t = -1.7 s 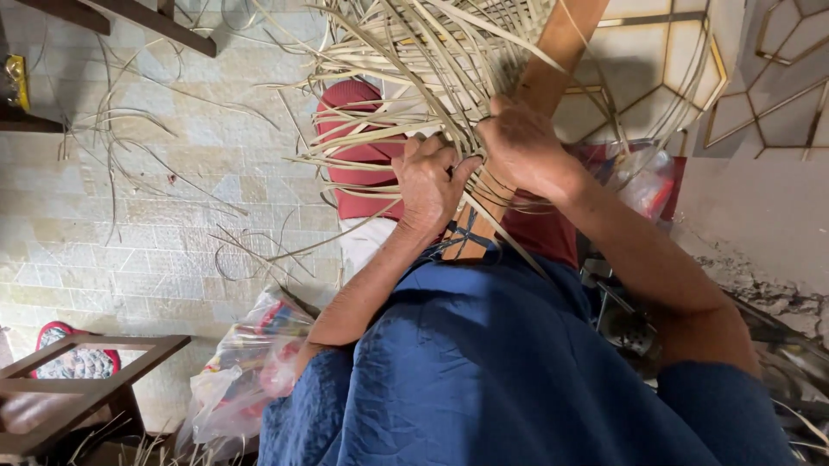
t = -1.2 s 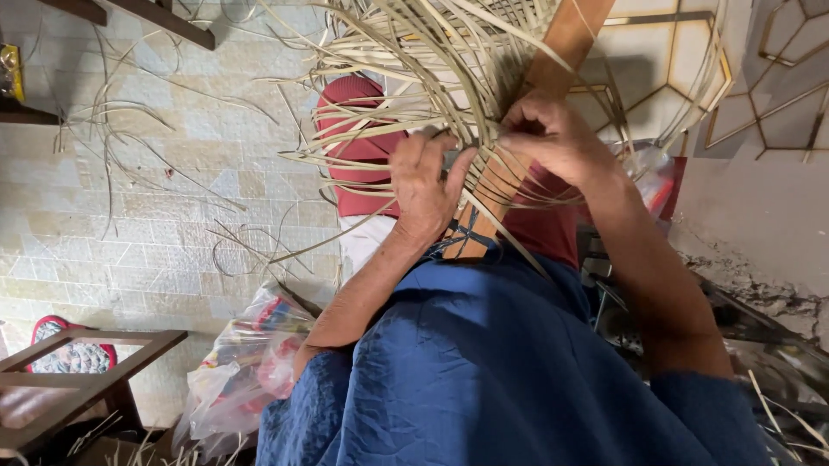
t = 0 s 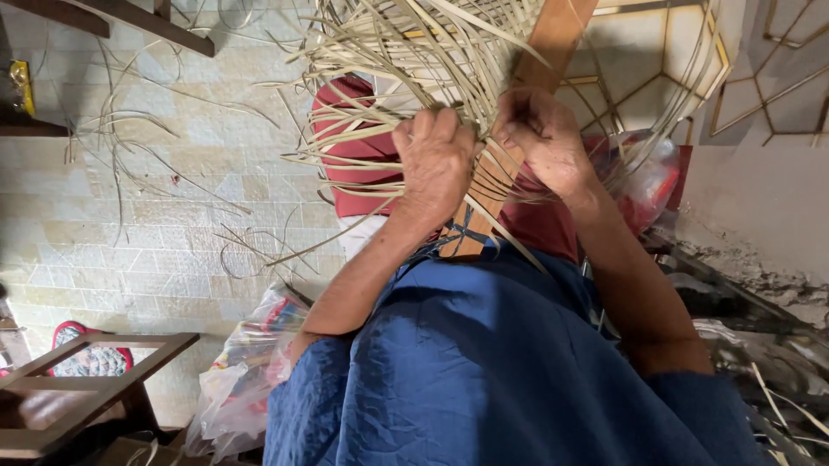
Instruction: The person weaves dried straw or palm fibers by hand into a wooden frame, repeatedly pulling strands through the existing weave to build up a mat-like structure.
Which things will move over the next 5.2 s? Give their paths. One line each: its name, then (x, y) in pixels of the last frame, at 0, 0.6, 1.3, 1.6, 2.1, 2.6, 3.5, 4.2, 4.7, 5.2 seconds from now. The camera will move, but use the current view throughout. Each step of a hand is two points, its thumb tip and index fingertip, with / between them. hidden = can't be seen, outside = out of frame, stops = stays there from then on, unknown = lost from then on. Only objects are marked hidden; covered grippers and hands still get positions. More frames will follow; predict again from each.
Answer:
left hand: (479, 147)/(463, 141) (438, 161)/(448, 173) (443, 159)/(451, 158) (454, 158)/(455, 162) (459, 158)/(456, 159) (456, 162)/(449, 162) (461, 149)/(439, 163) (466, 155)/(453, 160) (457, 151)/(440, 165) (469, 146)/(447, 158)
right hand: (499, 127)/(501, 114) (504, 126)/(499, 107) (476, 162)/(486, 165) (463, 192)/(475, 193) (464, 162)/(469, 173) (473, 133)/(459, 122) (474, 167)/(489, 158) (479, 141)/(478, 144) (472, 129)/(467, 130) (487, 161)/(502, 148)

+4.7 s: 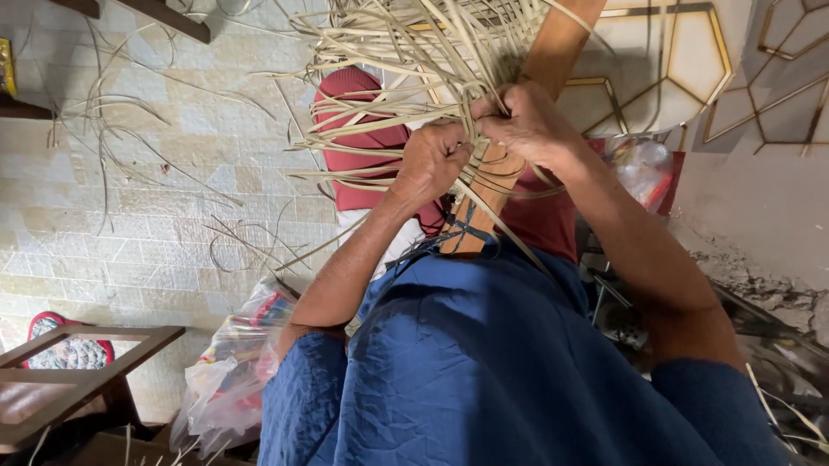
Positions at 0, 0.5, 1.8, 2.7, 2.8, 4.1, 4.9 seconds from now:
left hand: (465, 146)/(448, 159) (476, 142)/(454, 153) (475, 140)/(454, 154) (481, 135)/(467, 147) (484, 135)/(465, 147) (475, 131)/(458, 138) (489, 132)/(477, 136)
right hand: (482, 125)/(477, 125) (495, 157)/(510, 144) (500, 110)/(492, 94) (506, 153)/(522, 131) (520, 156)/(533, 135) (495, 113)/(499, 116) (492, 150)/(515, 154)

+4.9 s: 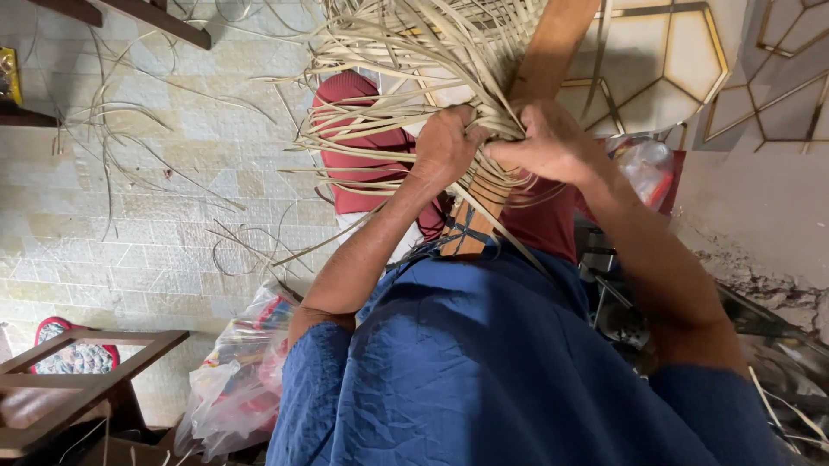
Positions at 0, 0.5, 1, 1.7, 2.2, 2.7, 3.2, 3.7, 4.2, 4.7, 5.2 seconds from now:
left hand: (486, 132)/(475, 137) (488, 132)/(475, 134) (447, 80)/(458, 89) (384, 21)/(339, 33) (478, 156)/(453, 163) (476, 158)/(455, 165) (477, 159)/(455, 164) (503, 166)/(498, 127) (235, 127)/(231, 105) (333, 83)/(327, 92) (489, 134)/(480, 133)
right hand: (489, 150)/(513, 153) (522, 164)/(548, 131) (522, 185)/(532, 192) (591, 165)/(602, 140) (556, 74)/(561, 86) (482, 133)/(493, 133) (488, 128)/(493, 133) (516, 136)/(516, 126) (519, 147)/(520, 132) (613, 176)/(613, 164) (509, 126)/(511, 108)

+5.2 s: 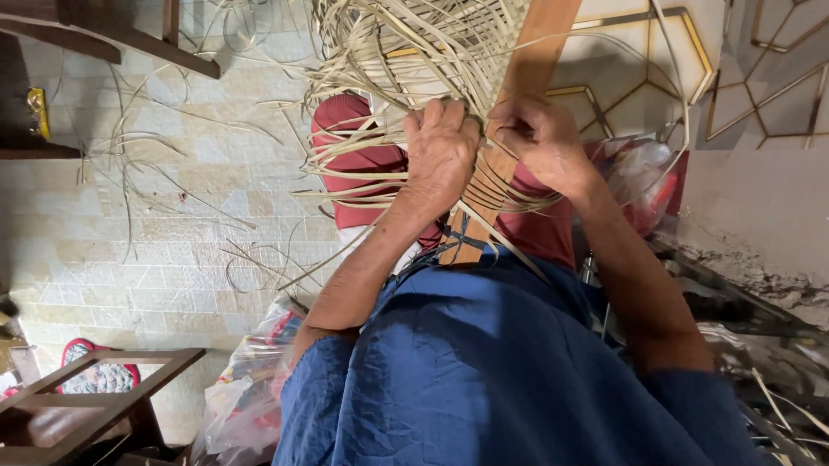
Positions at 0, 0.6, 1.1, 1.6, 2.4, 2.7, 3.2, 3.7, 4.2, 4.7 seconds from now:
left hand: (478, 142)/(468, 142) (441, 162)/(437, 178) (435, 158)/(442, 170) (449, 161)/(452, 159) (456, 159)/(452, 160) (456, 162)/(453, 160) (455, 161)/(452, 166) (455, 151)/(441, 166) stops
right hand: (495, 135)/(495, 117) (500, 125)/(492, 119) (446, 139)/(445, 144) (460, 150)/(462, 150) (466, 169)/(481, 163) (467, 140)/(468, 147) (453, 141)/(456, 135) (467, 157)/(483, 152) (474, 168)/(482, 173) (473, 159)/(479, 161)

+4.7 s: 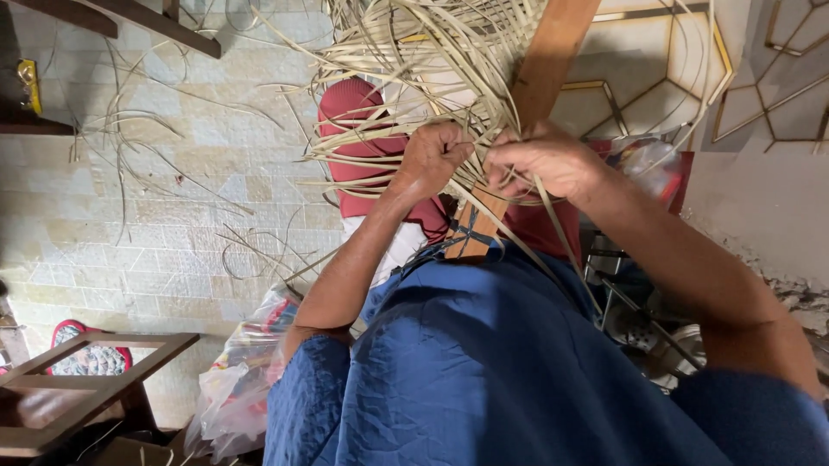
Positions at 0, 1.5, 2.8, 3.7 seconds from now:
left hand: (471, 145)/(454, 155) (480, 142)/(460, 153) (482, 137)/(485, 144) (489, 131)/(462, 146)
right hand: (486, 154)/(492, 156) (498, 152)/(501, 133) (489, 124)/(509, 133) (503, 139)/(518, 148)

